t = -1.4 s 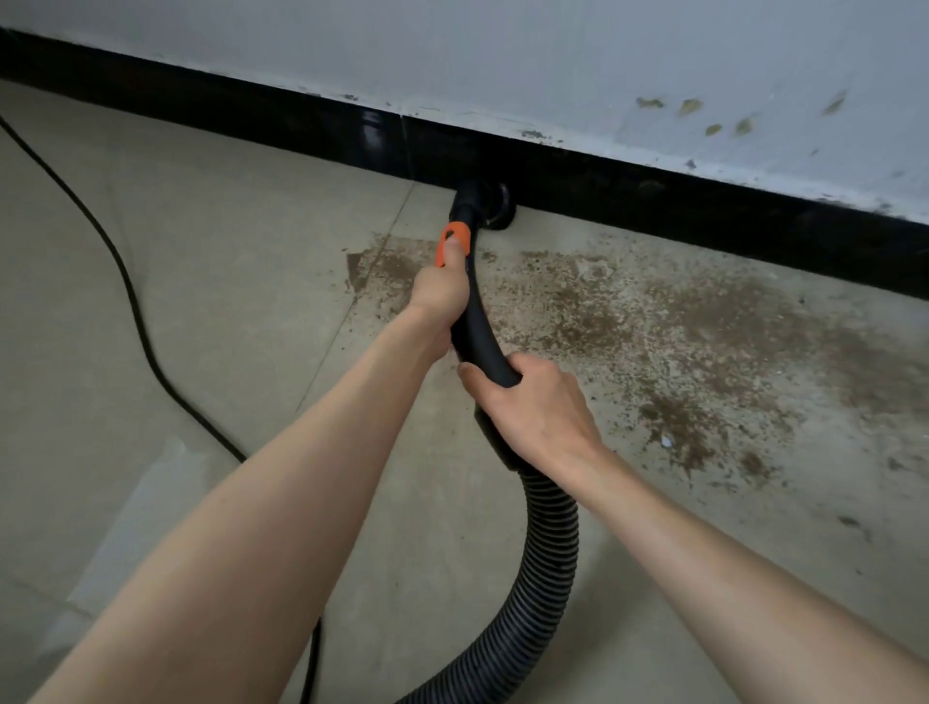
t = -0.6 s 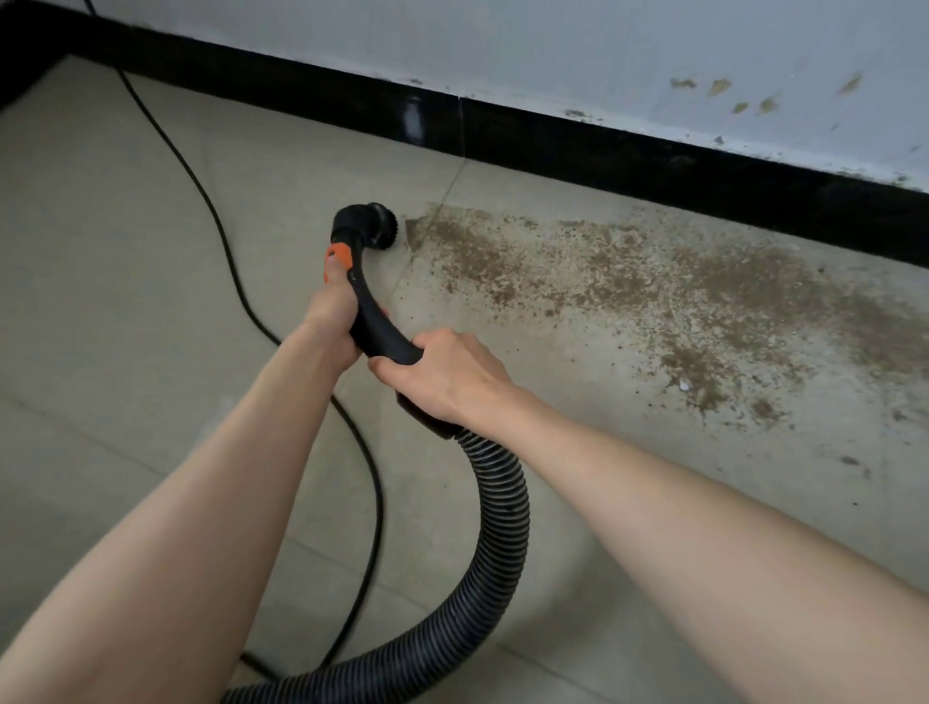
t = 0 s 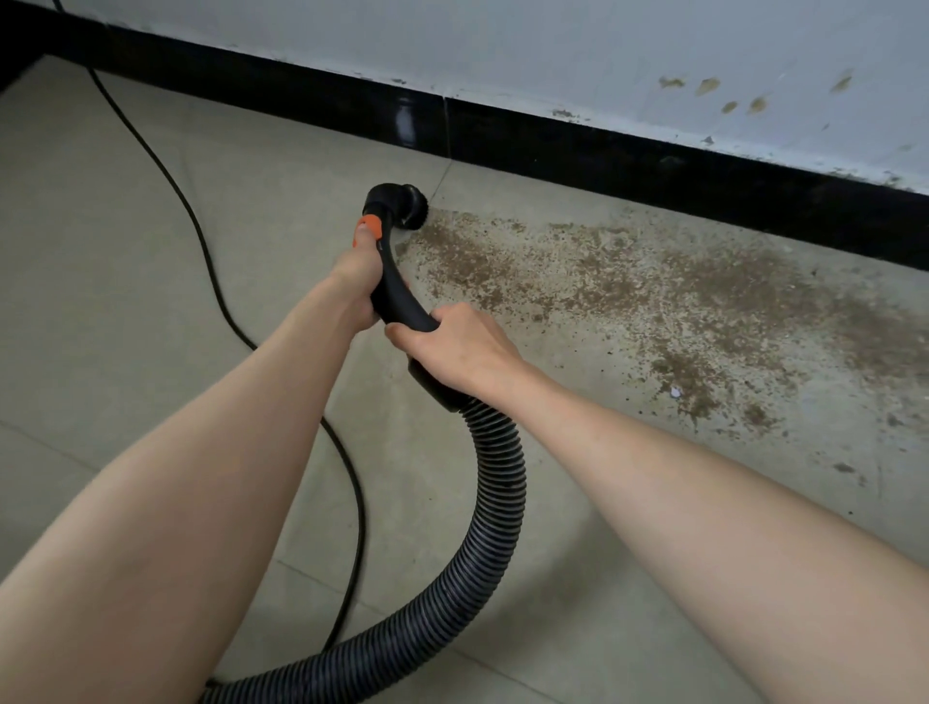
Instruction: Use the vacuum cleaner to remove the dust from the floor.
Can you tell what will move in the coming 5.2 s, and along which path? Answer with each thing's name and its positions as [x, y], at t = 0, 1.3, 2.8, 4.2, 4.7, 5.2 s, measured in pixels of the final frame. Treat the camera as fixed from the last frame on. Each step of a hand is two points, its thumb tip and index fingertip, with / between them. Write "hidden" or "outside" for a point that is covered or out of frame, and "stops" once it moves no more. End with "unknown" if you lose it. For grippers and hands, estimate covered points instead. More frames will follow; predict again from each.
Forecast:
black vacuum hose with orange-trimmed handle and brush nozzle: [402, 305] [663, 303] [448, 341] [487, 360] [481, 382] [452, 488]
left hand: [377, 219]/[396, 263] [655, 209]/[638, 262] [400, 247]/[419, 290] [447, 269]/[460, 311] [438, 287]/[448, 323] [395, 392]/[395, 411]
right hand: [385, 322]/[420, 343] [669, 319]/[683, 355] [440, 363]/[473, 386] [484, 387]/[519, 415] [482, 413]/[516, 435] [462, 550]/[504, 552]

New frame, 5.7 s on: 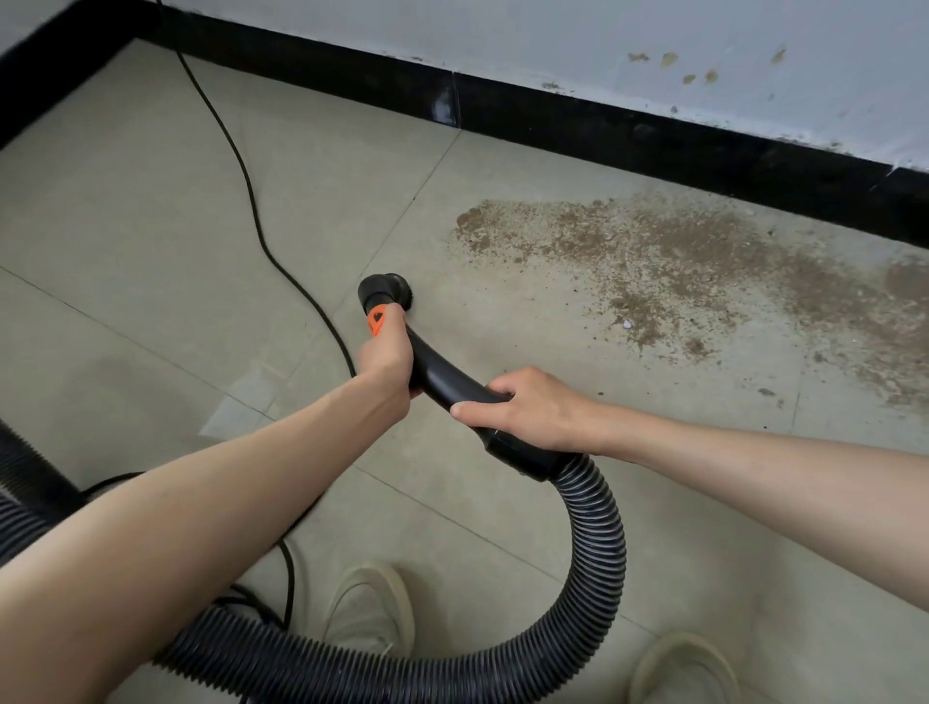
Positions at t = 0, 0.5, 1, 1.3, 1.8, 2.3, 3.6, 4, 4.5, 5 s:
black vacuum hose with orange-trimmed handle and brush nozzle: [450, 386] [483, 321] [516, 265] [507, 273] [493, 354] [525, 311] [515, 373] [513, 409] [552, 396] [560, 321]
left hand: [406, 316]/[410, 334] [440, 248]/[456, 284] [490, 192]/[495, 229] [482, 203]/[489, 236] [454, 270]/[464, 303] [497, 238]/[504, 274] [470, 287]/[479, 315] [455, 319]/[462, 349] [512, 298]/[516, 334] [540, 228]/[541, 270]
right hand: [448, 404]/[496, 423] [479, 338]/[511, 357] [511, 278]/[542, 303] [502, 284]/[534, 309] [484, 370]/[523, 395] [520, 325]/[552, 353] [510, 391]/[546, 421] [510, 433]/[550, 459] [547, 418]/[582, 445] [553, 332]/[580, 361]

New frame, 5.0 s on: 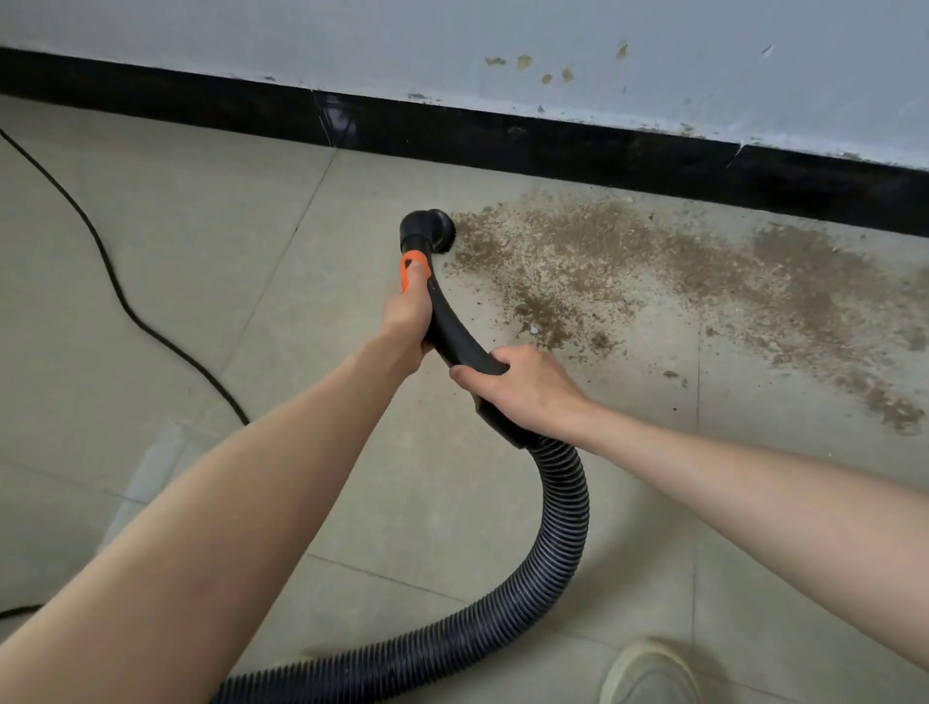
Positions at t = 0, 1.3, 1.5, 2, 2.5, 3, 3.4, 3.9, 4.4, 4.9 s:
black vacuum hose with orange-trimmed handle and brush nozzle: [459, 347] [489, 269] [524, 282] [628, 313] [716, 330] [688, 310] [561, 276] [464, 281] [539, 302] [631, 344]
left hand: [422, 252]/[436, 292] [458, 187]/[459, 228] [490, 197]/[490, 233] [589, 220]/[582, 255] [696, 237]/[690, 279] [687, 249]/[676, 281] [553, 222]/[547, 253] [453, 223]/[458, 249] [520, 246]/[522, 266] [608, 264]/[595, 295]
right hand: [449, 366]/[483, 390] [487, 280]/[513, 299] [523, 290]/[547, 311] [622, 319]/[647, 348] [706, 339]/[733, 376] [670, 315]/[682, 354] [543, 283]/[562, 321] [445, 296]/[478, 326] [522, 315]/[552, 345] [630, 352]/[652, 382]

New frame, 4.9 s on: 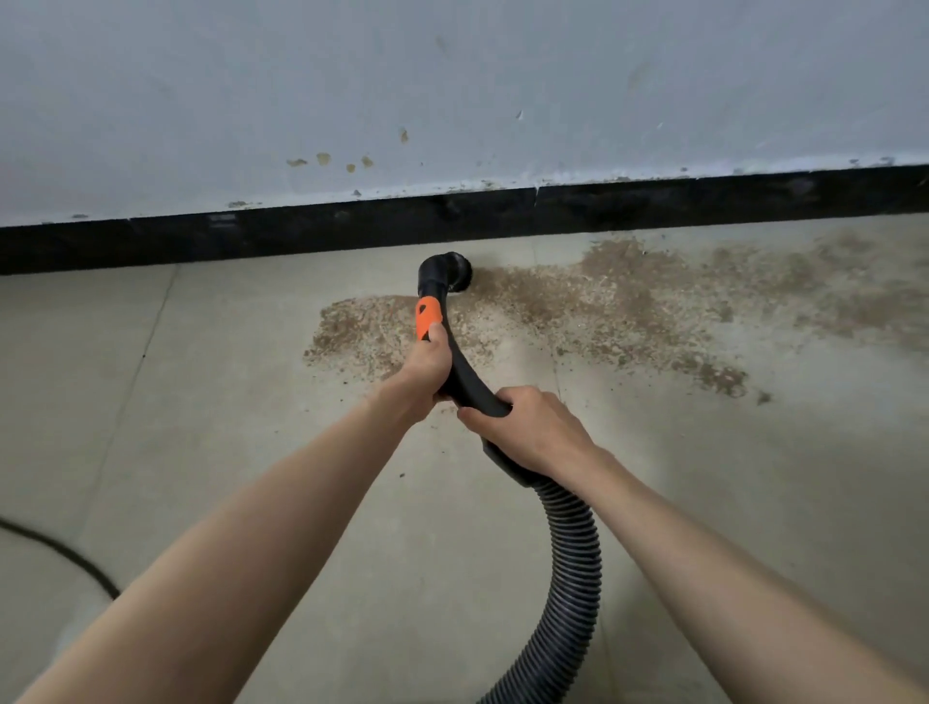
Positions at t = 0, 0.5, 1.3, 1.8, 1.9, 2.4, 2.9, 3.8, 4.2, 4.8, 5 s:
black vacuum hose with orange-trimmed handle and brush nozzle: [470, 390] [547, 379] [408, 342] [263, 409] [261, 420] [302, 423] [357, 409] [521, 392] [562, 386] [390, 360] [286, 363]
left hand: [436, 322]/[442, 349] [521, 306]/[520, 336] [386, 283]/[393, 314] [233, 343]/[258, 372] [233, 357]/[260, 384] [277, 357]/[303, 383] [335, 337]/[350, 365] [504, 316]/[506, 346] [553, 313]/[552, 351] [368, 296]/[374, 329] [255, 309]/[272, 335]
right hand: [457, 405]/[486, 425] [542, 391]/[569, 420] [395, 361]/[421, 393] [235, 436]/[277, 458] [233, 449]/[276, 471] [271, 453]/[311, 477] [330, 435]/[361, 459] [503, 411]/[525, 445] [548, 402]/[566, 437] [367, 380]/[390, 406] [263, 383]/[302, 405]

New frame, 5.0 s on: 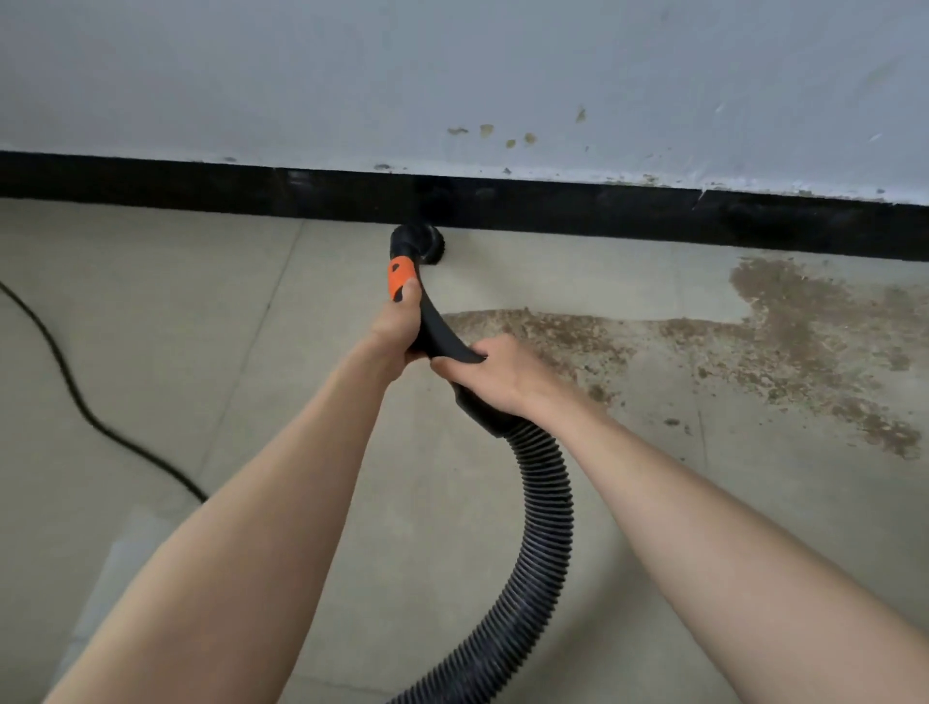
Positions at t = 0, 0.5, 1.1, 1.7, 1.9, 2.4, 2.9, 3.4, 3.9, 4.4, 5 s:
black vacuum hose with orange-trimmed handle and brush nozzle: [440, 340] [357, 324] [428, 381] [458, 482] [467, 483] [532, 479] [601, 472] [712, 485] [771, 475] [611, 436] [439, 481]
left hand: [415, 279]/[415, 308] [320, 268]/[330, 298] [402, 317]/[407, 338] [420, 394]/[432, 420] [429, 397]/[440, 424] [500, 386]/[498, 412] [575, 377]/[567, 406] [695, 385]/[680, 421] [765, 376]/[744, 417] [594, 344]/[581, 377] [407, 374]/[419, 408]
right hand: [430, 359]/[461, 388] [344, 336]/[383, 357] [419, 401]/[452, 426] [448, 515]/[486, 545] [459, 518]/[495, 554] [532, 515]/[565, 553] [606, 505]/[636, 547] [718, 513]/[752, 561] [773, 491]/[789, 535] [609, 463]/[635, 503] [430, 523]/[471, 552]

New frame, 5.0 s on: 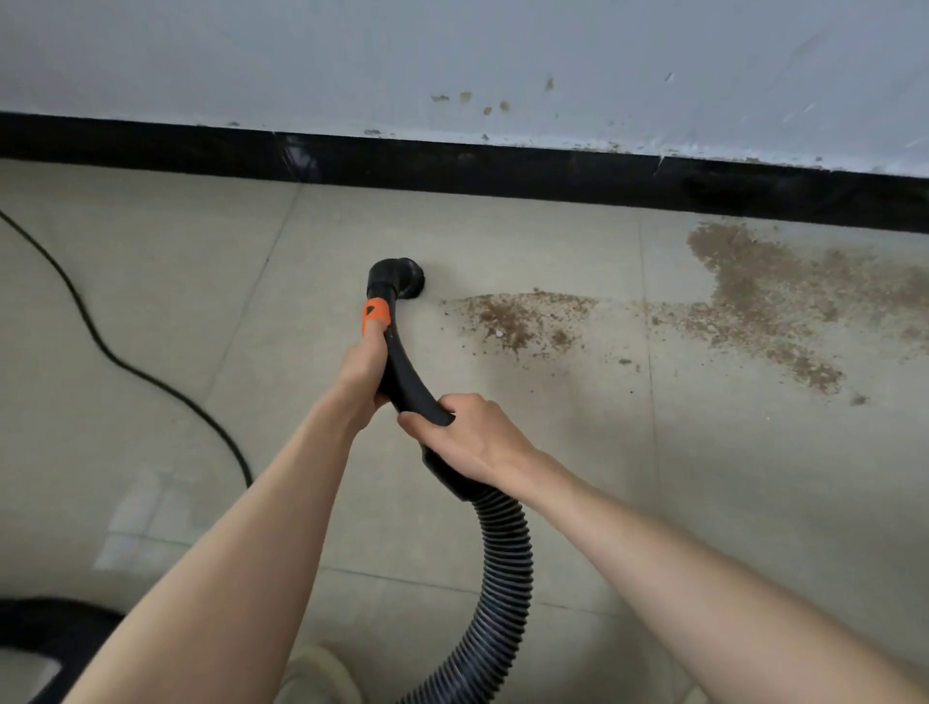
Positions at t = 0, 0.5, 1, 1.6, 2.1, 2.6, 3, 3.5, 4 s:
black vacuum hose with orange-trimmed handle and brush nozzle: [409, 392] [431, 411] [454, 432] [531, 416] [588, 405] [687, 409] [694, 398] [549, 380] [406, 454]
left hand: [384, 305]/[397, 341] [396, 313]/[414, 362] [419, 344]/[437, 391] [495, 328]/[497, 374] [563, 315]/[558, 360] [663, 335]/[665, 376] [675, 356]/[680, 381] [525, 339]/[542, 360] [354, 378]/[390, 416]
right hand: [397, 412]/[432, 439] [417, 428]/[454, 450] [444, 454]/[482, 486] [528, 434]/[565, 468] [586, 417]/[609, 453] [680, 419]/[696, 465] [686, 412]/[704, 458] [544, 399]/[577, 437] [402, 483]/[449, 503]

